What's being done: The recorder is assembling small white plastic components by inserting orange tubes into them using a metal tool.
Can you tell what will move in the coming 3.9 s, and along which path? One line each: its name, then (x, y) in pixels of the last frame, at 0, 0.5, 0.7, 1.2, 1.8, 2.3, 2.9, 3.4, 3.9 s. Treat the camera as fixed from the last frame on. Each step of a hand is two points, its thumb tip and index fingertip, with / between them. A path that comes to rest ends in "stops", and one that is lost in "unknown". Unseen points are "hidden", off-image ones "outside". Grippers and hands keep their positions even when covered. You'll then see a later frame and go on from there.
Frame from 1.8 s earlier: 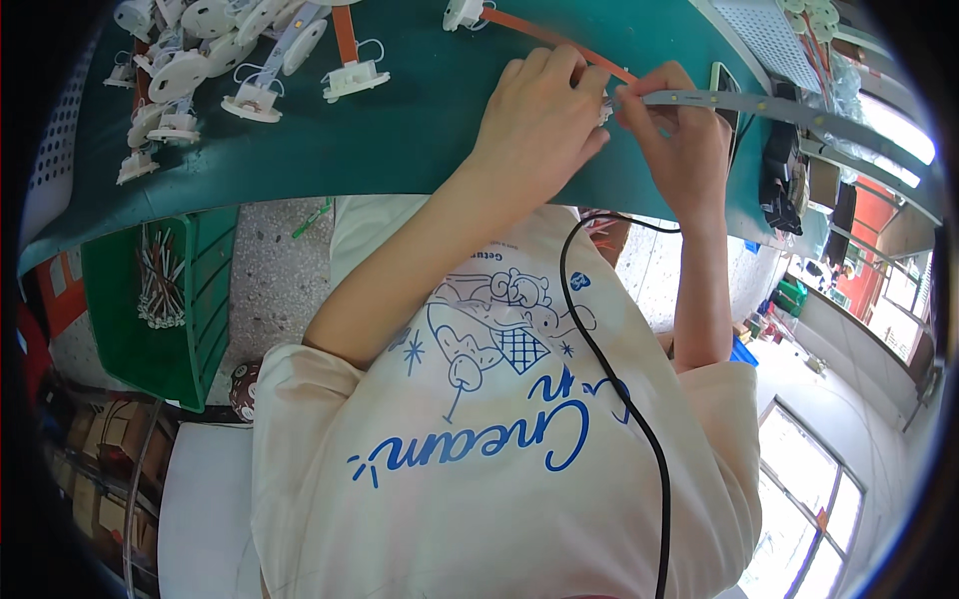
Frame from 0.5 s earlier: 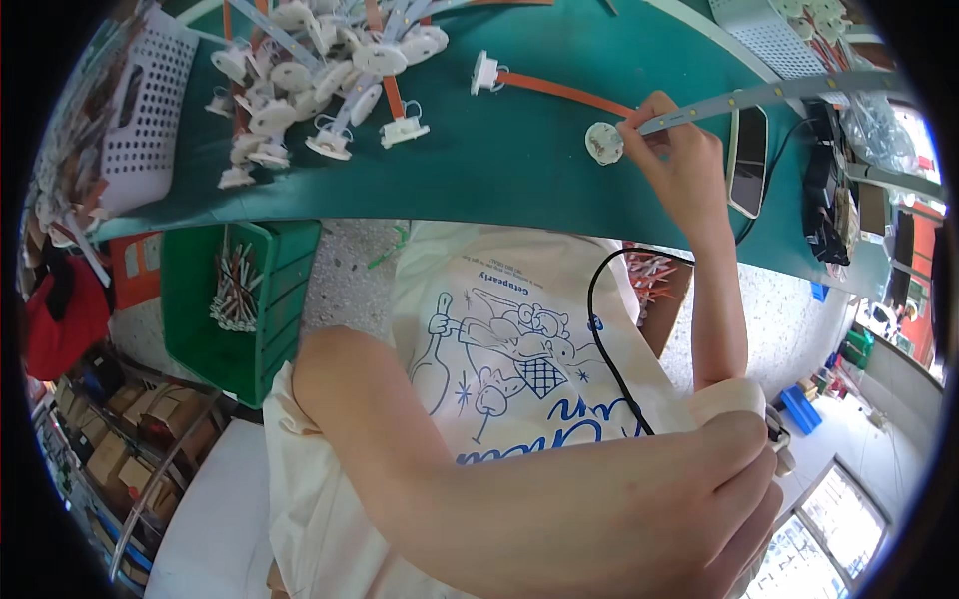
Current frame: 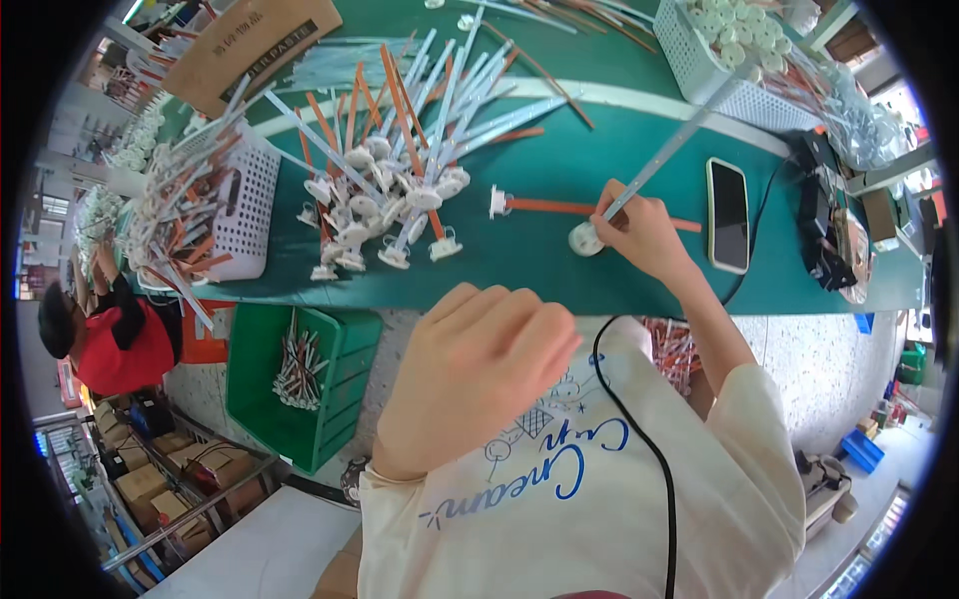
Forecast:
LED strip with white round base: (667, 153) (451, 122) stops
LED strip with white round base: (577, 208) (577, 208) (577, 208) (577, 208) (577, 208) (597, 255) hidden hidden hidden
LED strip with white round base: hidden (489, 12) (486, 18) (610, 31) (679, 130) (826, 153) (707, 150) (695, 151) (684, 157)
left hand: (555, 348)/(549, 339) (544, 257)/(534, 235) (553, 246)/(547, 222) (568, 221)/(552, 173) (594, 178)/(588, 165) (574, 224)/(558, 213) (382, 137)/(368, 106) (593, 211)/(581, 179) (605, 221)/(596, 183)
right hand: (588, 222)/(599, 211) (531, 34)/(533, 24) (545, 35)/(546, 36) (750, 19)/(735, 9) (636, 158)/(631, 139) (832, 153)/(817, 136) (681, 152)/(663, 145) (653, 154)/(638, 150) (633, 180)/(637, 170)

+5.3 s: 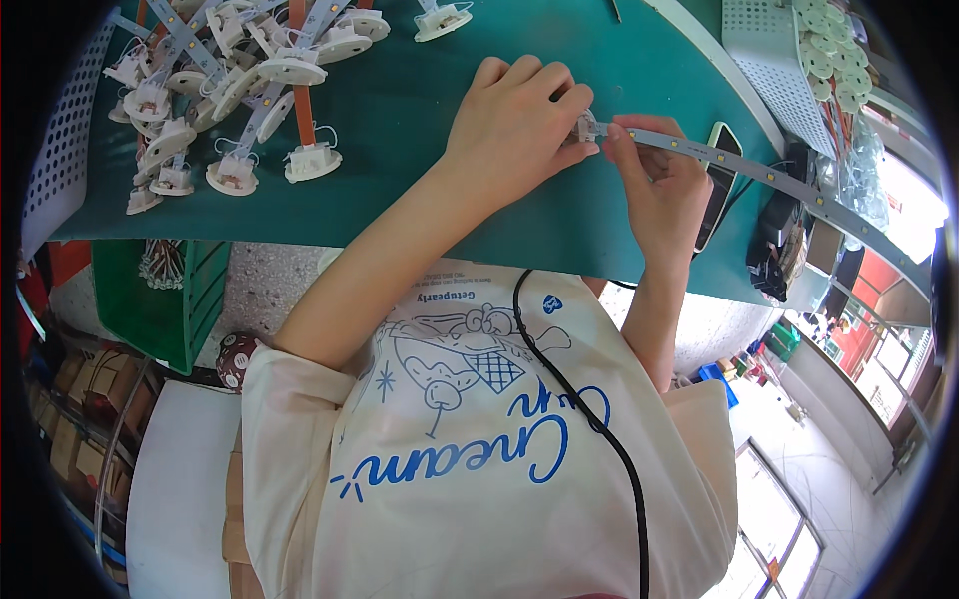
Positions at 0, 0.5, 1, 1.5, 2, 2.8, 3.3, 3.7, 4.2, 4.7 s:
LED strip with white round base: (742, 165) (748, 192) (757, 168) (779, 157) outside outside outside outside stops
LED strip with white round base: hidden hidden hidden hidden hidden hidden (794, 108) (756, 45) (744, 118) (759, 184)
left hand: (581, 146)/(575, 110) (584, 147)/(581, 110) (581, 146)/(591, 89) (580, 144)/(588, 108) (502, 48)/outside (445, 15)/outside outside outside (576, 130)/(610, 74) (555, 172)/(581, 127)
right hand: (610, 127)/(617, 123) (613, 133)/(621, 133) (610, 126)/(616, 125) (595, 130)/(609, 110) outside unknown

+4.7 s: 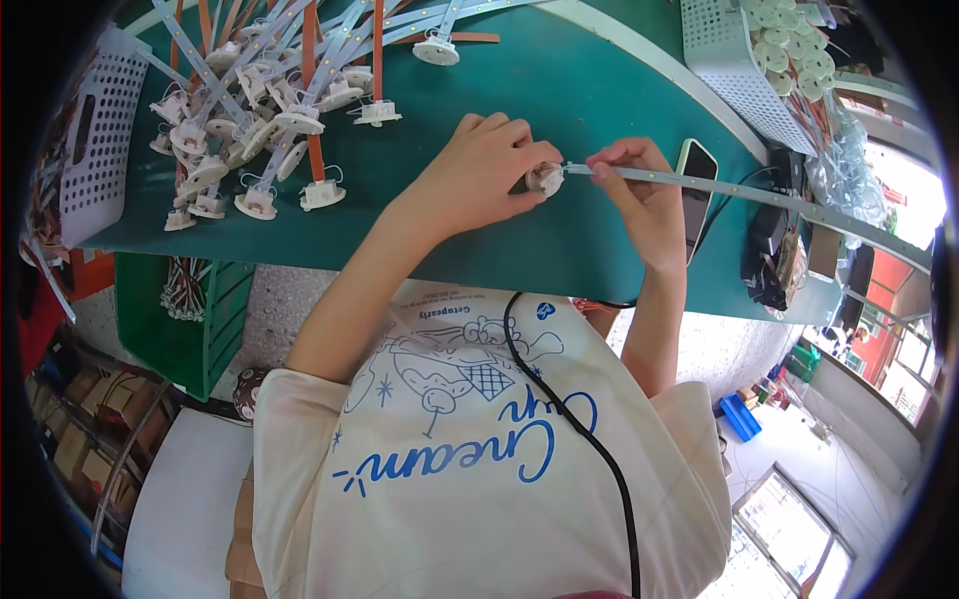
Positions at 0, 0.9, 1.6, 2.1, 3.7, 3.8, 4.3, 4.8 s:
LED strip with white round base: (727, 189) (738, 190) (746, 205) (667, 163) (445, 84) stops
LED strip with white round base: hidden hidden hidden hidden (662, 144) (666, 146) (661, 172) (704, 191)
left hand: (535, 204)/(554, 161) (554, 197)/(541, 157) (557, 199)/(542, 156) (525, 187)/(526, 147) (536, 175)/(544, 142) (534, 177)/(541, 144) (536, 187)/(542, 146) (548, 199)/(547, 160)
right hand: (597, 164)/(601, 152) (580, 176)/(584, 167) (573, 176)/(579, 173) (563, 180)/(551, 135) (581, 141)/(571, 139) (577, 143)/(565, 142) (591, 161)/(595, 152) (580, 176)/(584, 167)

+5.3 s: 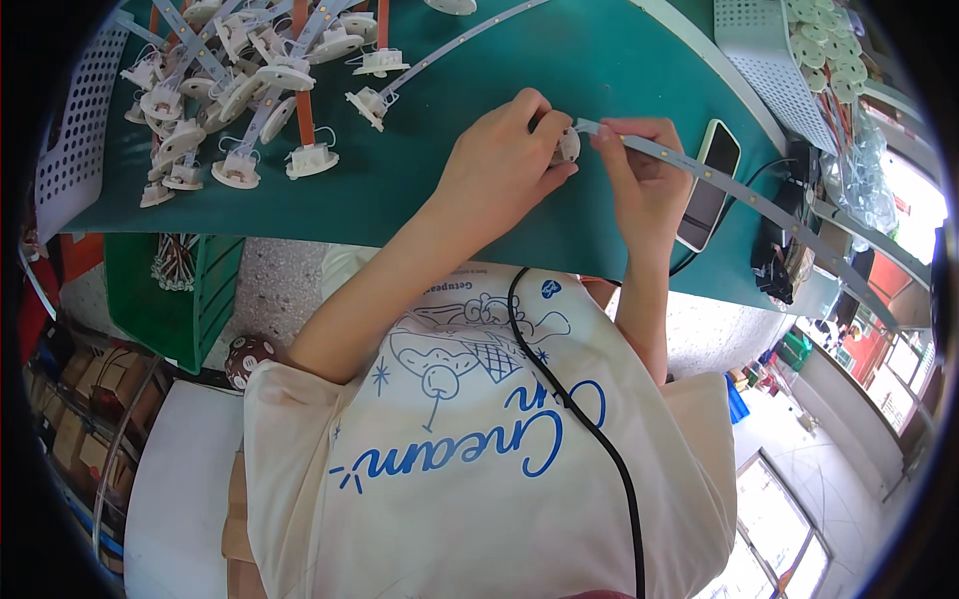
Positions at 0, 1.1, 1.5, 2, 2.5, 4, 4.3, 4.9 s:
LED strip with white round base: (727, 184) (752, 194) (782, 190) (633, 102) (594, 103) (526, 61) stops
LED strip with white round base: hidden hidden hidden hidden hidden (753, 180) (762, 172) (761, 160)
left hand: (563, 170)/(560, 131) (567, 165)/(572, 125) (563, 177)/(573, 134) (476, 180)/(467, 146) (447, 182)/(441, 135) (581, 166)/(589, 130) (585, 163)/(601, 122) (585, 161)/(605, 122)
right hand: (598, 133)/(606, 127) (588, 147)/(596, 146) (582, 149)/(589, 144) outside unknown

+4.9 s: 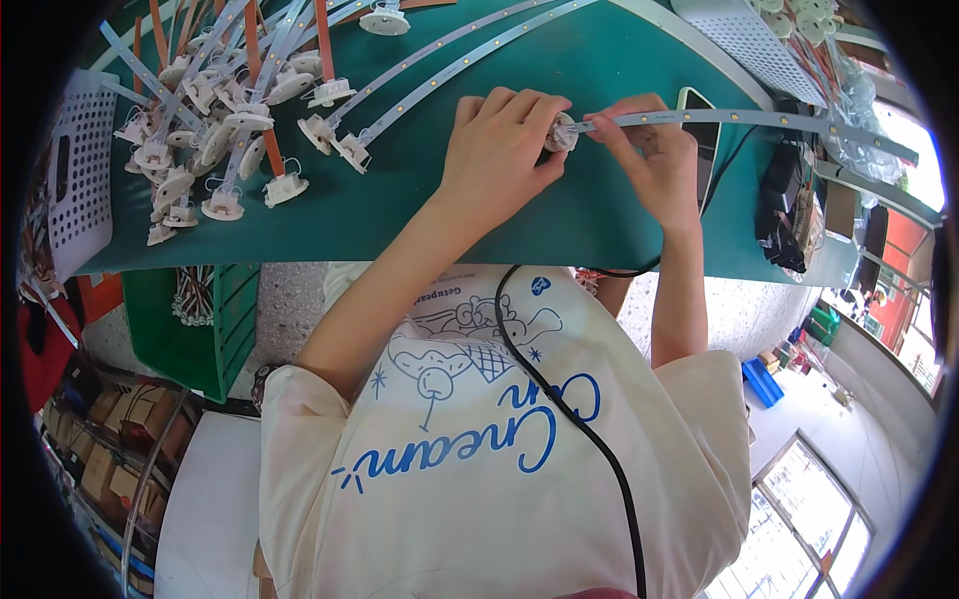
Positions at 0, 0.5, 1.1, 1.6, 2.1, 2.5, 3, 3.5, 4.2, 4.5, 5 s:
LED strip with white round base: (734, 117) (739, 148) (739, 63) (770, 152) (738, 94) outside (481, 72) (542, 131) (562, 139) (472, 79) (446, 108)
LED strip with white round base: hidden hidden hidden hidden hidden hidden hidden (718, 66) (690, 130) (736, 154) (705, 179)
LED strip with white round base: hidden hidden hidden hidden hidden hidden hidden outside outside (587, 64) (553, 92)
left hand: (555, 153)/(565, 109) (556, 151)/(565, 109) (565, 147)/(570, 108) (562, 148)/(571, 104) (562, 152)/(567, 109) (412, 155)/(391, 118) (405, 184)/(377, 126) (551, 154)/(540, 68) (531, 143)/(549, 121) (477, 104)/(480, 83) (540, 195)/(557, 145)
right hand: (595, 123)/(604, 114) (583, 125)/(594, 122) (584, 118)/(595, 111) (587, 122)/(601, 122) (584, 119)/(594, 111) outside unknown

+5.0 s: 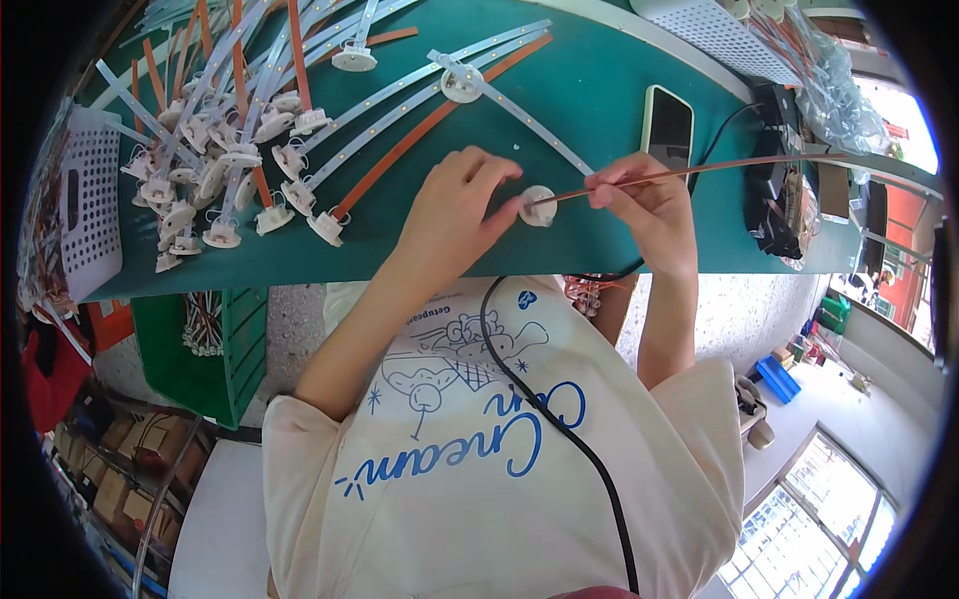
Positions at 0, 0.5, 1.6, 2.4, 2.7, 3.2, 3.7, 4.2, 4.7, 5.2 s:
LED strip with white round base: (674, 172) (684, 221) (663, 175) (675, 179) (676, 177) (730, 231) (711, 110) (717, 198) (687, 77) (719, 155)
left hand: (517, 208)/(527, 158) (542, 231)/(547, 205) (529, 203)/(538, 151) (532, 202)/(537, 154) (533, 202)/(537, 152) (533, 199)/(533, 146) (541, 201)/(539, 142) (540, 199)/(538, 141) (540, 196)/(539, 146) (540, 198)/(537, 149)
right hand: (599, 185)/(599, 174) (621, 211)/(603, 202) (578, 171)/(580, 155) (565, 179)/(574, 164) (560, 176)/(571, 168) (554, 177)/(565, 178) (552, 166)/(561, 165) (555, 174)/(570, 177) (560, 154)/(576, 150) (560, 168)/(575, 165)

